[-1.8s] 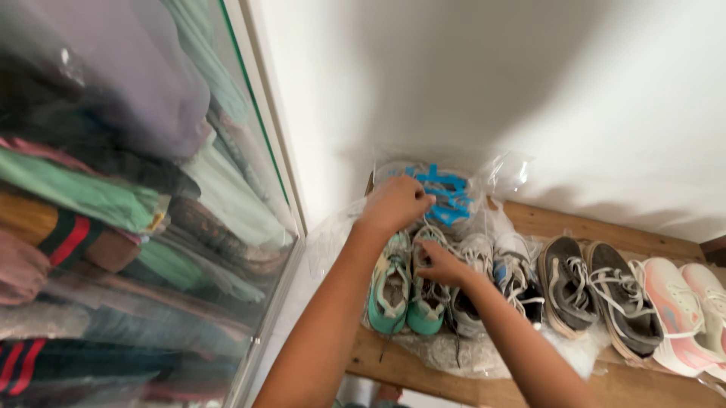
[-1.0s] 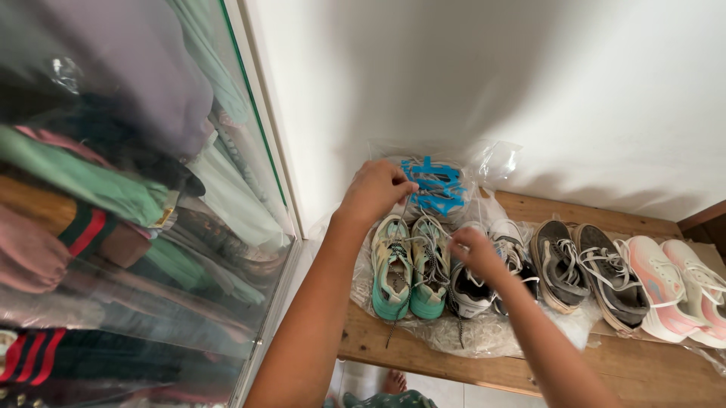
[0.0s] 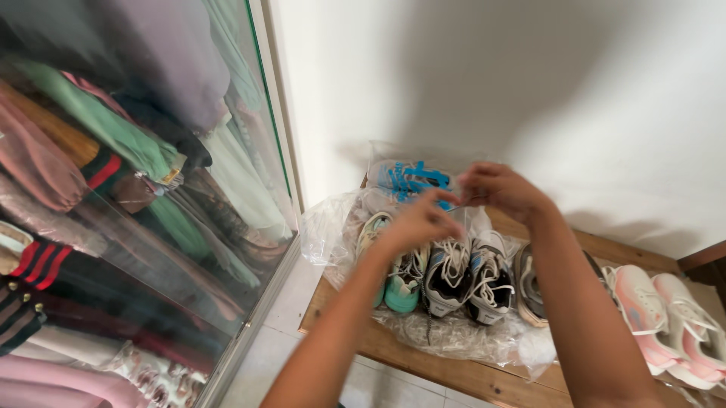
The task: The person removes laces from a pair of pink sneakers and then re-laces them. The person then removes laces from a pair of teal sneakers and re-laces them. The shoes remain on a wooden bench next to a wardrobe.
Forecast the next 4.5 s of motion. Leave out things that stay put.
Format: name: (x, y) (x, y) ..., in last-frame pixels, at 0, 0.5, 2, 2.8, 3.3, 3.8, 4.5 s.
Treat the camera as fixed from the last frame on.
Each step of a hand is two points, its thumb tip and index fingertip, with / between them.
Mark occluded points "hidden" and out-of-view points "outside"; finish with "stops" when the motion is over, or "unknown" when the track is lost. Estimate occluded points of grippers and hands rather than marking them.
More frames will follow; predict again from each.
grey shoelace: (437, 206) (389, 233) (380, 245) (371, 221) (355, 254) (374, 246) (376, 240)
teal and cream sneaker: (371, 244) (371, 244) (375, 260) (369, 258) (380, 264) (374, 264) (374, 262)
left hand: (465, 239)/(460, 227) (375, 244)/(367, 238) (374, 244)/(375, 242) (354, 187)/(356, 192) (249, 267)/(247, 271) (360, 250)/(355, 244) (365, 251)/(366, 244)
right hand: (467, 177)/(464, 182) (444, 190)/(440, 188) (384, 237)/(388, 241) (380, 253)/(392, 245) (386, 258)/(404, 250) (388, 252)/(396, 250) (385, 252)/(393, 251)

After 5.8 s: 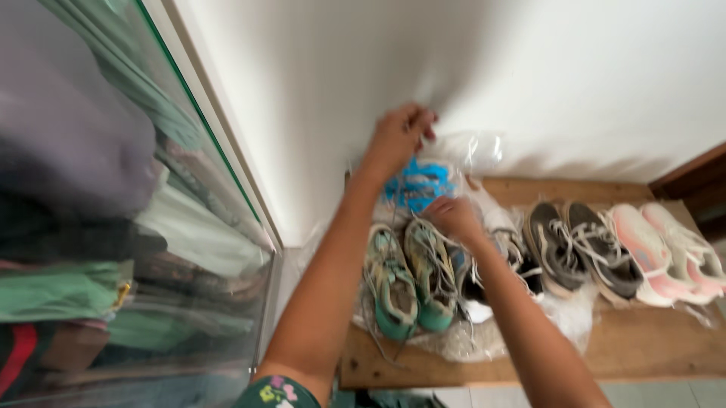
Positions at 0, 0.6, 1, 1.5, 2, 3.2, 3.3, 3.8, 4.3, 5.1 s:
grey shoelace: (395, 227) (389, 258) (399, 263) (389, 242) (390, 255) (406, 251) (405, 250) (402, 243) (402, 247) (401, 256)
teal and cream sneaker: (390, 283) (390, 283) (390, 283) (390, 283) (390, 283) (390, 283) (397, 280) (393, 273) (393, 274) (394, 268)
left hand: (428, 123)/(432, 131) (391, 180)/(383, 183) (394, 231)/(385, 234) (349, 109)/(359, 116) (331, 123)/(336, 118) (403, 251)/(404, 209) (406, 250)/(401, 221) (403, 244)/(402, 241) (404, 246)/(401, 245) (393, 259)/(393, 242)
right hand: (428, 209)/(426, 209) (404, 253)/(406, 257) (408, 249)/(408, 253) (409, 250)/(410, 255) (407, 247)/(407, 252) (407, 246)/(407, 251) (407, 246)/(407, 250) (411, 245)/(408, 241) (412, 246)/(407, 244) (421, 239)/(416, 236)

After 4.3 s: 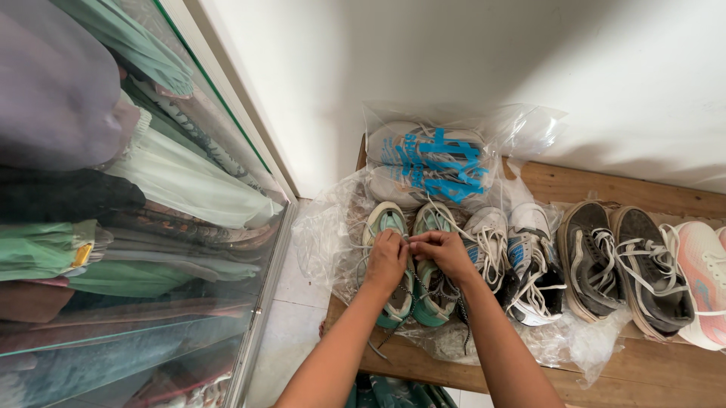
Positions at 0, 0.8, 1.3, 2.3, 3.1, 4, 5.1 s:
grey shoelace: (405, 244) (402, 254) (392, 251) (409, 247) (389, 247) (400, 250) (376, 248)
left hand: (406, 245)/(403, 243) (390, 261)/(392, 243) (383, 275)/(363, 246) (386, 284)/(372, 247) (370, 251)/(366, 250) (469, 335)/(455, 327) (367, 256)/(366, 251)
right hand: (418, 244)/(413, 239) (428, 240)/(424, 235) (406, 252)/(408, 249) (503, 191)/(494, 197) (412, 251)/(417, 240) (440, 214)/(437, 206) (381, 250)/(382, 247)

